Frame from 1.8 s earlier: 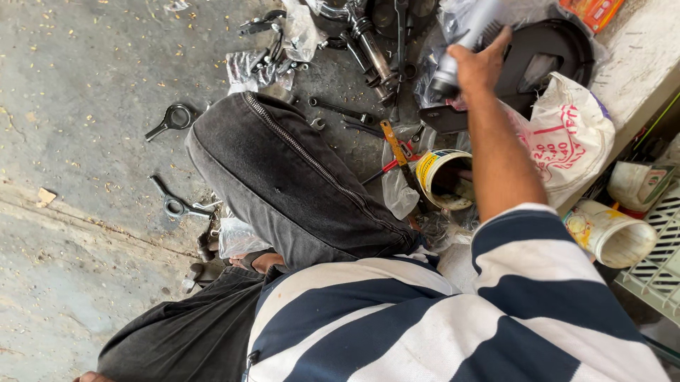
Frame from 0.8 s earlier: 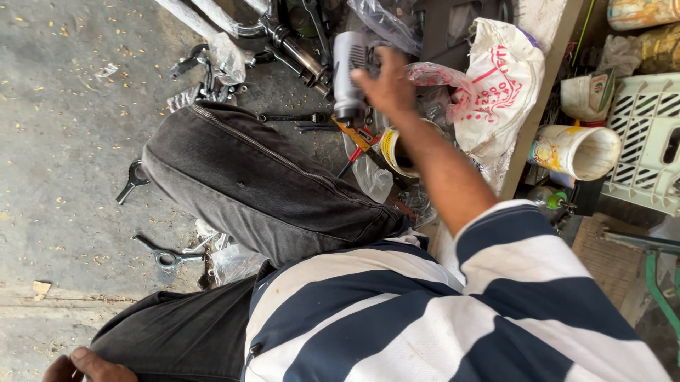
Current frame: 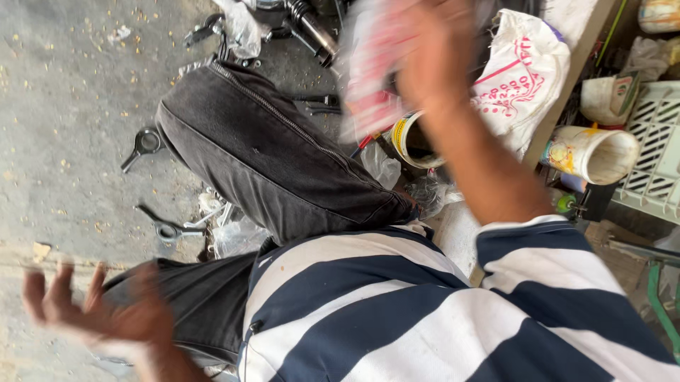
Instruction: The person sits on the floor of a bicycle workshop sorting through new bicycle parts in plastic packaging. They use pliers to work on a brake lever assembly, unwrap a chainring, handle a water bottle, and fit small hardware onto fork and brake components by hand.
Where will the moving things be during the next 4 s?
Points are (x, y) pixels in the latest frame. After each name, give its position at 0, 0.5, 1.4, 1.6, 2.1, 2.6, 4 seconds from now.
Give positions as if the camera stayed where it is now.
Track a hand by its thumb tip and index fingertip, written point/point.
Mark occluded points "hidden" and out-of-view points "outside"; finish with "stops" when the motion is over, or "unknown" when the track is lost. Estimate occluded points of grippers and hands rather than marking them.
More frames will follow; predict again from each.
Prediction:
small red-printed plastic wrapper: (374, 69) (174, 190) (181, 236) (226, 230) (224, 233) (163, 245) (194, 219)
small translucent plastic bag: (380, 166) (383, 153) (393, 112) (287, 179) (211, 185) (136, 234) (187, 207)
yellow hacksaw blade: (366, 122) (366, 122) (366, 122) (366, 122) (366, 122) (351, 143) hidden
left hand: (146, 267)/(57, 278) (147, 210)/(160, 225) (155, 215)/(142, 209) (237, 231)/(189, 183) (194, 200)/(184, 173) (131, 216)/(130, 214) (168, 200)/(165, 187)
right hand: (410, 21)/(412, 1) (330, 179)/(323, 172) (422, 69)/(389, 85) (321, 162)/(285, 156) (252, 220)/(228, 181) (329, 113)/(333, 107) (662, 79)/(672, 66)

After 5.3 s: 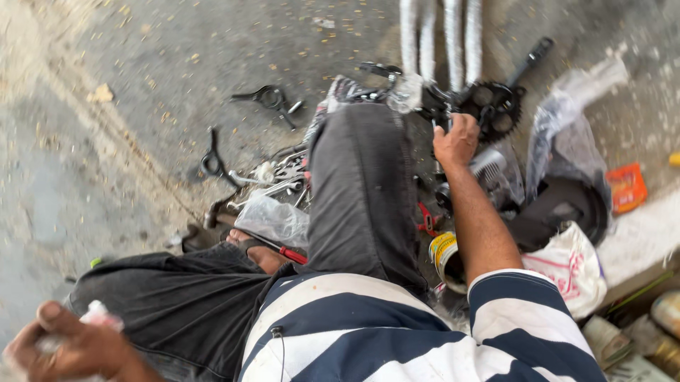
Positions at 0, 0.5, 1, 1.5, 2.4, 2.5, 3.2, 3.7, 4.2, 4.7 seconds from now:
small translucent plastic bag: (58, 342) (94, 372) hidden hidden hidden hidden hidden hidden hidden hidden
bicycle fork with white-wrapped legs: (460, 90) hidden hidden hidden (229, 154) (224, 146) stops
black brake caliper: (382, 74) (382, 74) (382, 74) (382, 74) (382, 74) (382, 74) (377, 83) (380, 119) (395, 112) (404, 28)
left hand: (61, 312)/(51, 324) (96, 351)/(83, 353) outside outside (115, 284)/(104, 279) (122, 279)/(111, 275) (138, 269)/(126, 271) (137, 270)/(125, 274) (136, 276)/(125, 279) (177, 234)/(158, 223)

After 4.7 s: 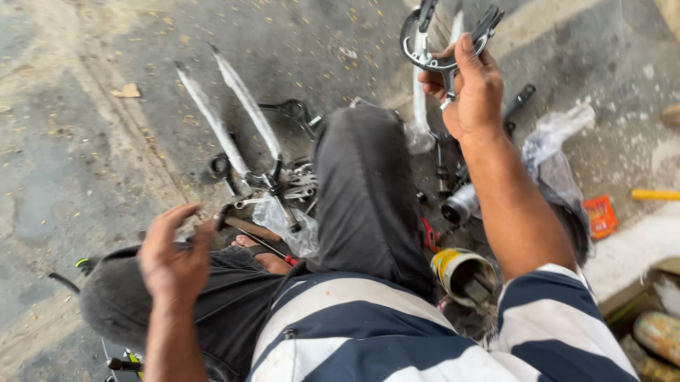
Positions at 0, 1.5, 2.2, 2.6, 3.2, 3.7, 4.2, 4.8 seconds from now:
black brake caliper: (446, 51) (228, 170) (249, 170) (246, 173) (246, 176) (246, 187) (254, 194) (254, 190)
left hand: (211, 221)/(194, 207) (251, 175)/(246, 136) (263, 187)/(257, 149) (261, 190)/(258, 151) (260, 192)/(259, 153) (262, 207)/(261, 167) (271, 212)/(270, 169) (266, 212)/(268, 170)
right hand: (466, 42)/(449, 53) (267, 151)/(271, 135) (282, 134)/(271, 121) (284, 138)/(271, 125) (279, 142)/(267, 128) (284, 155)/(269, 142) (274, 154)/(302, 150) (277, 153)/(302, 150)

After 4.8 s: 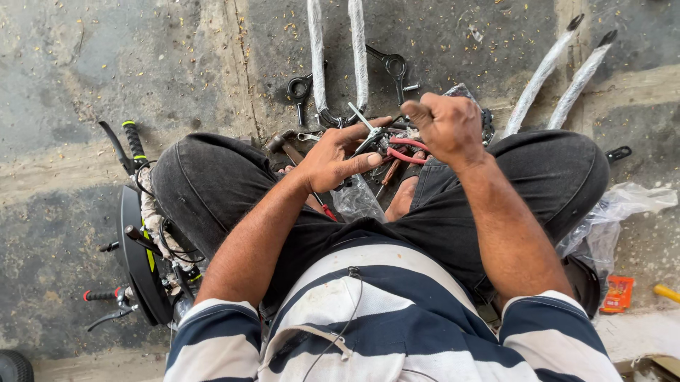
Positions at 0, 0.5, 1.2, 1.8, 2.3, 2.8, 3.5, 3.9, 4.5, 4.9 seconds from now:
black brake caliper: (376, 134) (377, 133) (363, 114) (361, 114) (368, 119) (371, 118) (302, 88) (280, 75) (288, 58) (315, 60)
left hand: (379, 160)/(388, 120) (380, 162)/(390, 121) (366, 146)/(372, 90) (364, 145)/(372, 91) (372, 153)/(377, 94) (385, 156)/(374, 88) (269, 98)/(285, 69) (250, 88)/(266, 63) (259, 73)/(285, 52) (284, 66)/(321, 51)
right hand: (405, 107)/(423, 115) (406, 103)/(423, 111) (381, 130)/(386, 117) (378, 128)/(385, 125) (382, 120)/(384, 121) (379, 122)/(385, 110) (369, 158)/(370, 149) (371, 125)/(366, 118) (306, 118)/(308, 117) (345, 129)/(342, 120)

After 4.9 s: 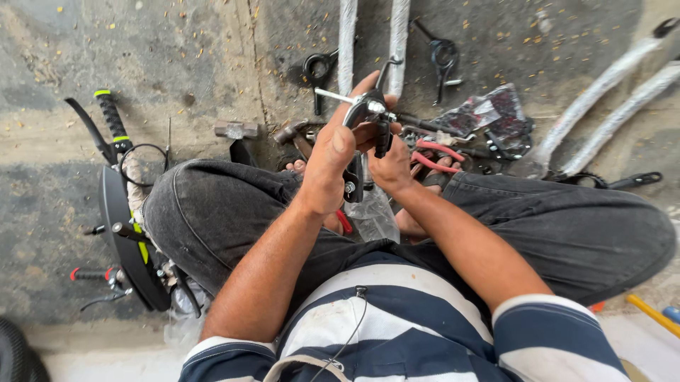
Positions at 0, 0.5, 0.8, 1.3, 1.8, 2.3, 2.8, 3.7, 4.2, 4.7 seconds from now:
black brake caliper: (370, 108) (404, 152) (419, 182) (422, 201) (406, 169) (416, 190) (422, 193) (421, 204) stops
silver ring spanner: hidden (547, 172) (569, 190) (550, 194) (503, 168) (479, 209) (561, 231) (516, 221) (459, 224) (471, 220)
left hand: (337, 138)/(370, 76) (398, 173)/(425, 125) (410, 210)/(432, 159) (411, 231)/(445, 175) (384, 196)/(423, 134) (400, 224)/(437, 161) (414, 227)/(441, 164) (406, 247)/(443, 167) (414, 260)/(445, 166) (412, 268)/(446, 166)
right hand: (371, 137)/(369, 126) (459, 200)/(464, 189) (483, 207)/(469, 200) (474, 213)/(503, 195) (493, 196)/(495, 180) (458, 215)/(462, 205) (461, 243)/(465, 230) (444, 235)/(470, 216) (451, 219)/(441, 209) (449, 217)/(446, 208)

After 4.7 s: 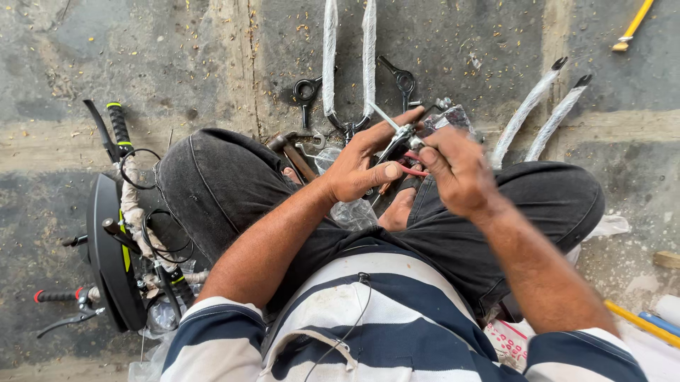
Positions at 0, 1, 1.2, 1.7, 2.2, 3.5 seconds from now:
black brake caliper: (403, 135) (403, 143) (400, 134) (404, 143) (407, 142) (386, 145)
silver ring spanner: (441, 157) (429, 161) (424, 154) (488, 105) (430, 160) (482, 170)
left hand: (398, 175)/(415, 110) (401, 178)/(415, 120) (402, 176)/(410, 107) (402, 179)/(417, 123) (401, 176)/(419, 121) (395, 170)/(399, 138)
right hand: (424, 155)/(420, 153) (420, 156)/(409, 160) (425, 149)/(409, 157) (420, 158)/(426, 144) (424, 157)/(414, 155) (415, 163)/(432, 143)

